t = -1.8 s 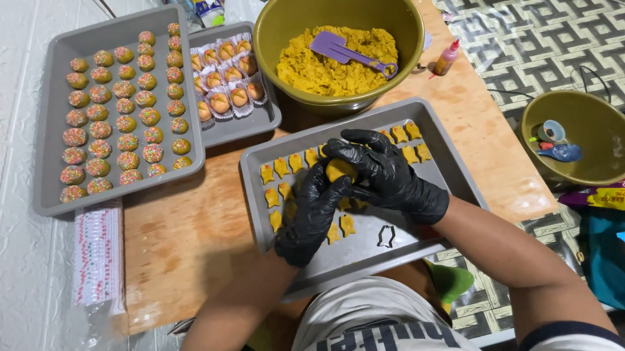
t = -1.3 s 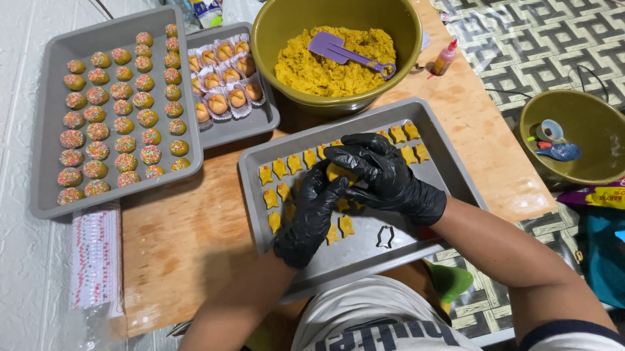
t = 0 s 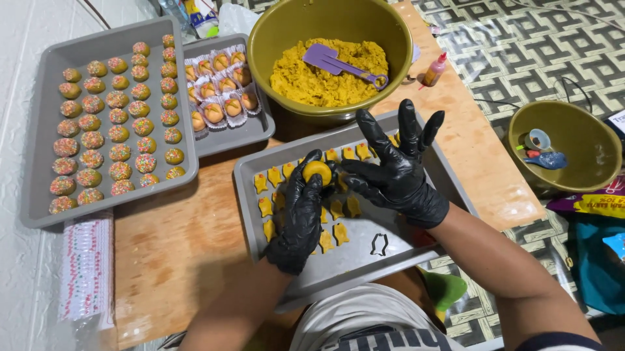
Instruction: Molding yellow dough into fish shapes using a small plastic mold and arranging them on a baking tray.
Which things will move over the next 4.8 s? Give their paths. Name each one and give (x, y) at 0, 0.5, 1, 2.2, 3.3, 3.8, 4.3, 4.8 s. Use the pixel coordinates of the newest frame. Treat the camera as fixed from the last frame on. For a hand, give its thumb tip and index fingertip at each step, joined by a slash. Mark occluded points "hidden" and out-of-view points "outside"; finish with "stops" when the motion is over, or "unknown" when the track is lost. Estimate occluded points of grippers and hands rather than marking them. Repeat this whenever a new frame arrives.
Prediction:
round piece of yellow dough: (316, 174) (320, 175) (320, 174) (327, 175) (323, 172) (337, 184) (347, 192) (351, 195)
left hand: (316, 169)/(311, 153) (318, 172)/(314, 153) (319, 174)/(315, 154) (319, 171)/(317, 153) (329, 177)/(321, 157) (342, 181)/(335, 165) (347, 192)/(342, 173) (356, 200)/(352, 179)
right hand: (345, 174)/(337, 162) (350, 160)/(347, 160) (352, 160)/(352, 166) (349, 159)/(349, 163) (347, 197)/(334, 178) (326, 203)/(317, 157) (332, 215)/(327, 162) (336, 216)/(317, 182)

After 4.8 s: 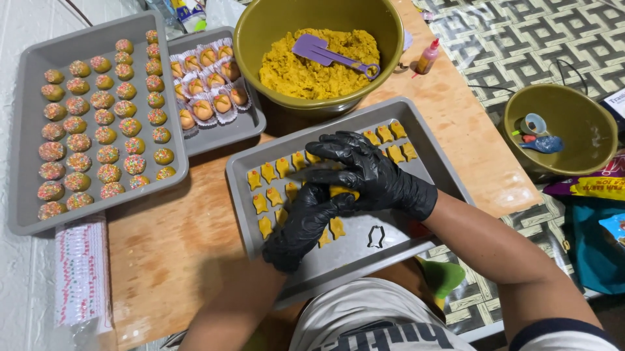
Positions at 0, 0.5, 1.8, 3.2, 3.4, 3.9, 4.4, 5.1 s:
round piece of yellow dough: (343, 189) (342, 186) (347, 184) (336, 176) stops
left hand: (349, 194)/(344, 172) (351, 188)/(347, 169) (351, 190)/(346, 169) (340, 183)/(332, 165) (342, 184)/(333, 163) (333, 178)/(329, 160) (342, 185)/(336, 164) (343, 180)/(335, 161)
right hand: (328, 211)/(307, 178) (328, 210)/(312, 170) (336, 204)/(320, 167) (329, 192)/(321, 159) (329, 193)/(321, 159) (331, 193)/(328, 156) stops

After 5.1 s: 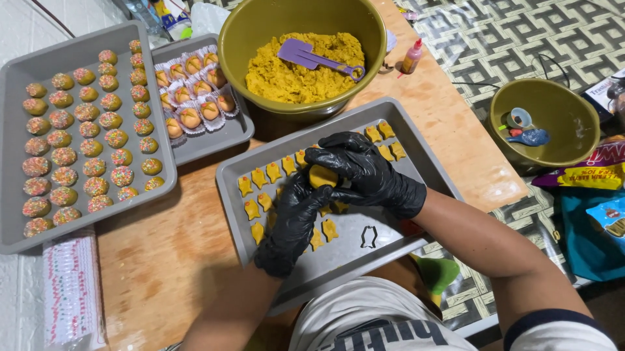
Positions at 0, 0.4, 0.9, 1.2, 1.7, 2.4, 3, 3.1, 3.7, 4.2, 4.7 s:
round piece of yellow dough: (323, 176) (312, 171) (319, 178) (323, 177) (324, 180) (306, 175) (313, 181) (312, 181) (310, 179) (312, 181) (313, 184)
left hand: (332, 182)/(324, 163) (315, 177)/(306, 155) (316, 181)/(307, 162) (327, 185)/(319, 164) (330, 185)/(323, 167) (305, 173)/(309, 160) (322, 183)/(316, 168) (322, 183)/(314, 167) (321, 183)/(320, 163) stops
right hand: (318, 194)/(311, 156) (317, 191)/(313, 155) (319, 194)/(310, 161) (321, 194)/(316, 158) (323, 196)/(315, 163) (339, 162)/(336, 130) (341, 160)/(336, 152) (346, 153)/(341, 144) (398, 102)/(446, 67) (374, 127)/(361, 85) (493, 36)/(558, 7)

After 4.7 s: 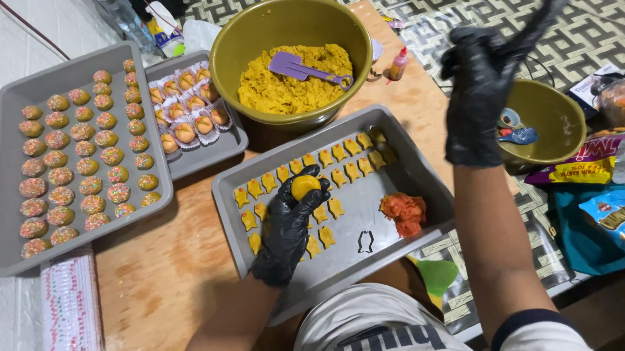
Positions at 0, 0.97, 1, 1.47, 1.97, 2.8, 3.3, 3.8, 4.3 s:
round piece of yellow dough: (306, 188) (302, 182) (302, 182) (301, 180) (297, 178) (293, 179) (293, 181) (292, 175) (298, 177)
left hand: (316, 188)/(315, 168) (307, 182)/(303, 171) (307, 180)/(303, 172) (309, 179)/(303, 162) (300, 182)/(296, 166) (296, 182)/(296, 164) (297, 182)/(294, 163) (262, 173)/(279, 160) (265, 173)/(286, 161)
right hand: (470, 39)/(528, 10) (306, 211)/(277, 164) (304, 208)/(277, 164) (304, 198)/(283, 161) (299, 197)/(279, 163) unknown

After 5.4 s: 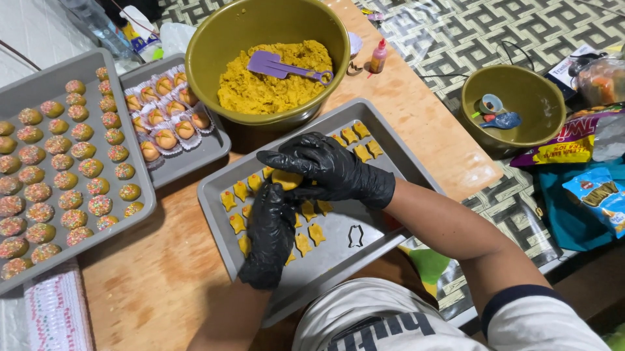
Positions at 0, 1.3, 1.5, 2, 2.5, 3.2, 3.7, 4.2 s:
round piece of yellow dough: (286, 177) (277, 191) (278, 190) (280, 187) (284, 184) stops
left hand: (275, 174)/(280, 165) (292, 190)/(273, 167) (292, 191)/(274, 167) (295, 191)/(275, 166) (289, 184)/(275, 163) (281, 183)/(278, 172) (284, 185)/(280, 169) (285, 187)/(278, 169)
right hand: (283, 199)/(266, 159) (281, 210)/(259, 175) (288, 210)/(260, 176) (289, 213)/(262, 168) (283, 206)/(271, 159) (287, 210)/(267, 165) (287, 201)/(272, 163) (289, 201)/(270, 168)

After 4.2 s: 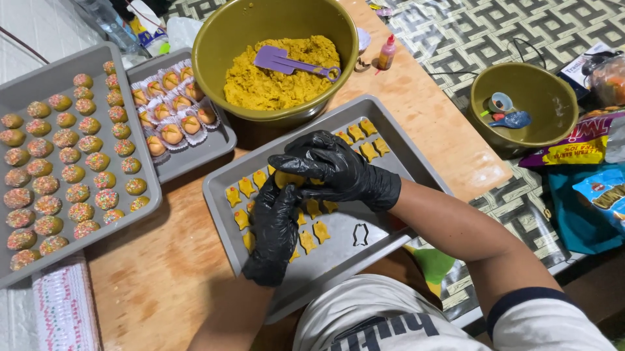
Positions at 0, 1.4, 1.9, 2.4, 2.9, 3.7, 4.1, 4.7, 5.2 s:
left hand: (291, 182)/(284, 165) (288, 181)/(283, 167) (291, 178)/(286, 165) (295, 178)/(291, 165) (295, 182)/(289, 166) (293, 180)/(288, 168) (292, 180)/(288, 168) (289, 169)/(289, 176) (281, 173)/(282, 180)
right hand: (295, 197)/(276, 164) (293, 209)/(272, 170) (283, 199)/(266, 162) (284, 193)/(270, 159) (285, 192)/(273, 154) (283, 192)/(269, 157) (286, 197)/(268, 161) stops

